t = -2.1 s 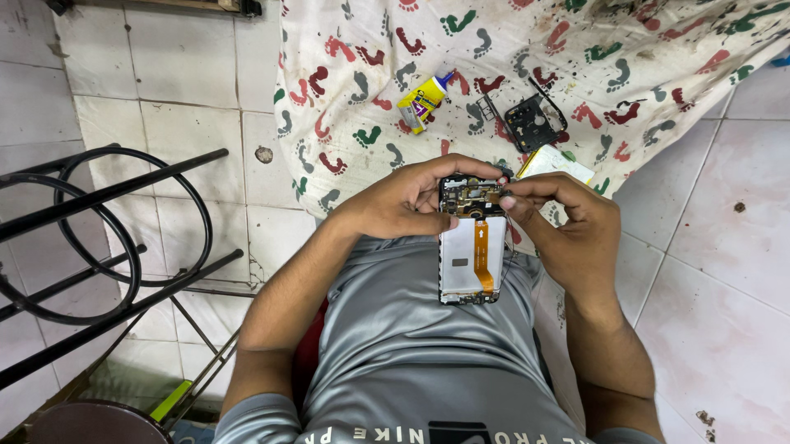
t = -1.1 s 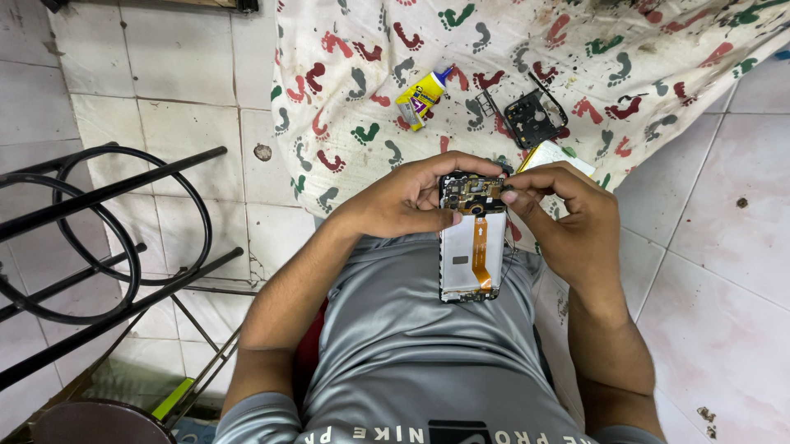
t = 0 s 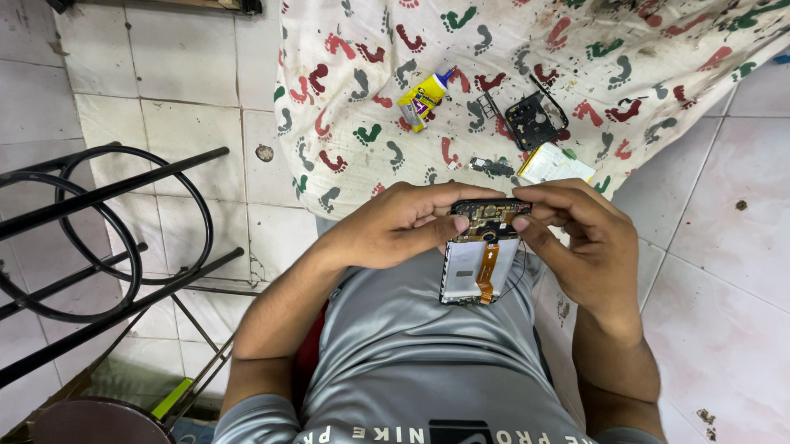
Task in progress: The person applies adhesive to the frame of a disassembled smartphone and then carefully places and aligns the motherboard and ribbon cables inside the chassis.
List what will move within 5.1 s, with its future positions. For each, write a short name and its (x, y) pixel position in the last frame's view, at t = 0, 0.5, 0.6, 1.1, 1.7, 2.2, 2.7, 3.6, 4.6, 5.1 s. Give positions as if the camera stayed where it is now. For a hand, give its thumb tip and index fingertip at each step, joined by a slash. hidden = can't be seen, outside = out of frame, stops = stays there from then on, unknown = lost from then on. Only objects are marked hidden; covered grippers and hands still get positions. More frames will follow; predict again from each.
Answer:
left hand: (469, 227)/(500, 194) (466, 226)/(494, 194) (471, 230)/(500, 184) (471, 225)/(499, 192) (473, 221)/(499, 176) (472, 220)/(499, 184) (473, 225)/(502, 185) (472, 234)/(505, 180) (469, 240)/(500, 172) (476, 238)/(506, 178)
right hand: (517, 223)/(520, 189) (517, 231)/(525, 194) (519, 230)/(527, 193) (526, 232)/(538, 192) (536, 219)/(548, 207) (539, 221)/(558, 197) (541, 227)/(573, 206) (552, 227)/(591, 189) (547, 222)/(591, 202) (553, 220)/(601, 198)

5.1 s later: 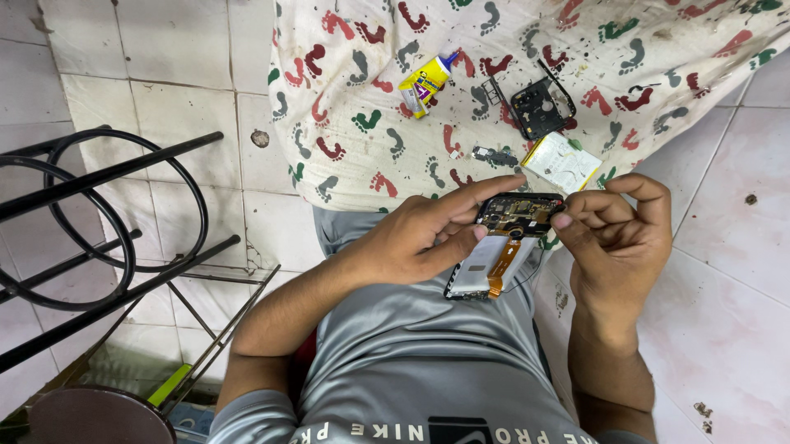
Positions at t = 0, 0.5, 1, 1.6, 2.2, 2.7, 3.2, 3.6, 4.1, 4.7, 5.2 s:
opened smartphone chassis with motherboard and orange ribbon cable: (500, 243) (500, 243) (501, 247) (500, 253) (506, 254) (510, 250) (521, 250) (522, 249) (524, 246) (517, 241) (507, 232)
left hand: (480, 232)/(513, 170) (479, 231)/(511, 171) (480, 227)/(512, 190) (475, 231)/(505, 204) (485, 246)/(503, 194) (511, 250)/(532, 185) (522, 266)/(532, 214) (516, 259)/(524, 226) (524, 254)/(522, 225) (511, 237)/(507, 226) (494, 216)/(486, 209)
right hand: (559, 214)/(610, 193) (559, 216)/(608, 198) (559, 224)/(614, 202) (551, 236)/(568, 203) (555, 234)/(561, 218) (547, 241)/(562, 201) (563, 227)/(561, 218) (560, 226)/(558, 216) (554, 227)/(556, 210) (545, 230)/(568, 188) (543, 222)/(553, 185)

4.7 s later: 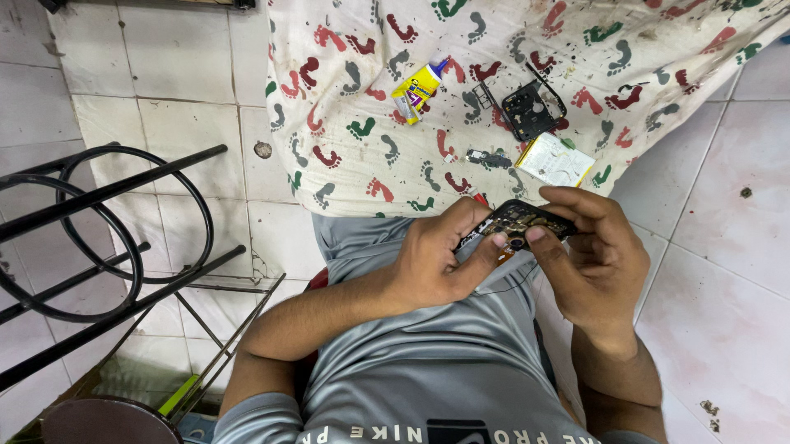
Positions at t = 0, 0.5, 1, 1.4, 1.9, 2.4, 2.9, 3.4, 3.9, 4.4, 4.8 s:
opened smartphone chassis with motherboard and orange ribbon cable: (506, 241) (496, 232) (496, 228) (490, 221) (485, 216) (477, 215) (476, 215) (464, 199) (454, 190) stops
left hand: (500, 237)/(495, 226) (483, 217)/(474, 210) (480, 216)/(468, 212) (477, 206)/(474, 194) (473, 197)/(469, 189) (466, 187)/(466, 183) (462, 190)/(462, 183) (446, 174)/(450, 166) (439, 158)/(443, 150) (441, 165)/(445, 155) (439, 166)/(442, 156)
right hand: (533, 229)/(553, 187) (532, 221)/(540, 185) (538, 212)/(545, 181) (531, 210)/(540, 167) (533, 206)/(537, 161) (526, 215)/(523, 186) (508, 233)/(520, 189) (482, 251)/(493, 193) (473, 259)/(483, 203) (489, 255)/(487, 210) (479, 251)/(483, 203)

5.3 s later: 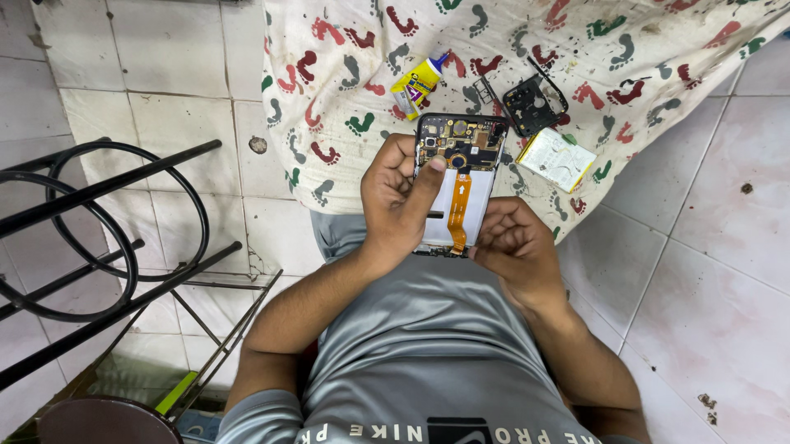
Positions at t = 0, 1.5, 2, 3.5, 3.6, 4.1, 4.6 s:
opened smartphone chassis with motherboard and orange ribbon cable: (454, 186) (467, 198) (468, 199) (473, 219) (473, 219) (472, 217) (477, 222)
left hand: (435, 161)/(437, 151) (455, 171)/(456, 164) (458, 171)/(459, 166) (469, 194)/(469, 187) (470, 194)/(470, 187) (464, 190)/(466, 182) (471, 199)/(472, 188)
right hand: (472, 252)/(478, 212) (477, 261)/(480, 237) (480, 247)/(485, 211) (510, 229)/(548, 176) (511, 228)/(547, 177) (504, 241)/(543, 168) (509, 231)/(549, 182)

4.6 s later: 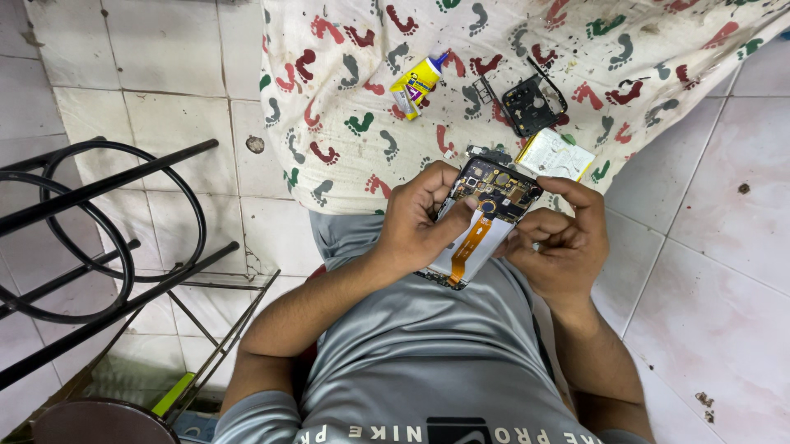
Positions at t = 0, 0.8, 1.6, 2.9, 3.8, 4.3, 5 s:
opened smartphone chassis with motherboard and orange ribbon cable: (478, 223) (477, 226) (474, 218) (487, 176) (496, 226) (502, 227) (503, 240)
left hand: (473, 201)/(473, 189) (470, 205)/(470, 197) (468, 195)/(469, 187) (440, 180)/(420, 151) (506, 214)/(516, 177) (502, 227)/(506, 197) (501, 253)/(514, 207)
right hand: (510, 233)/(551, 184) (516, 234)/(549, 188) (515, 225)/(542, 175) (572, 201)/(618, 174) (538, 205)/(539, 186) (518, 220)/(533, 194) (518, 229)/(531, 213)

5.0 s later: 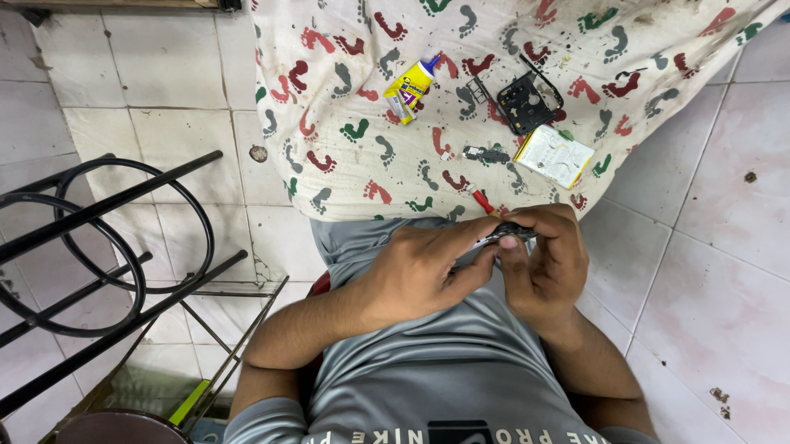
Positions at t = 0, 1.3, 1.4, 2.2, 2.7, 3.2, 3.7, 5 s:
opened smartphone chassis with motherboard and orange ribbon cable: (491, 245) (484, 217) (485, 215) (482, 230) (479, 228) (480, 230) (485, 225) (369, 151)
left hand: (488, 259)/(499, 213) (485, 230)/(476, 182) (500, 218)/(487, 169) (501, 202)/(487, 193) (496, 218)/(479, 203) (492, 205)/(486, 196) (482, 215)/(486, 194) (344, 140)/(314, 93)
right hand: (507, 233)/(518, 217) (502, 200)/(517, 162) (501, 202)/(517, 162) (514, 208)/(526, 170) (520, 220)/(513, 198) (516, 216)/(511, 189) (515, 212)/(514, 182) (508, 183)/(520, 155)

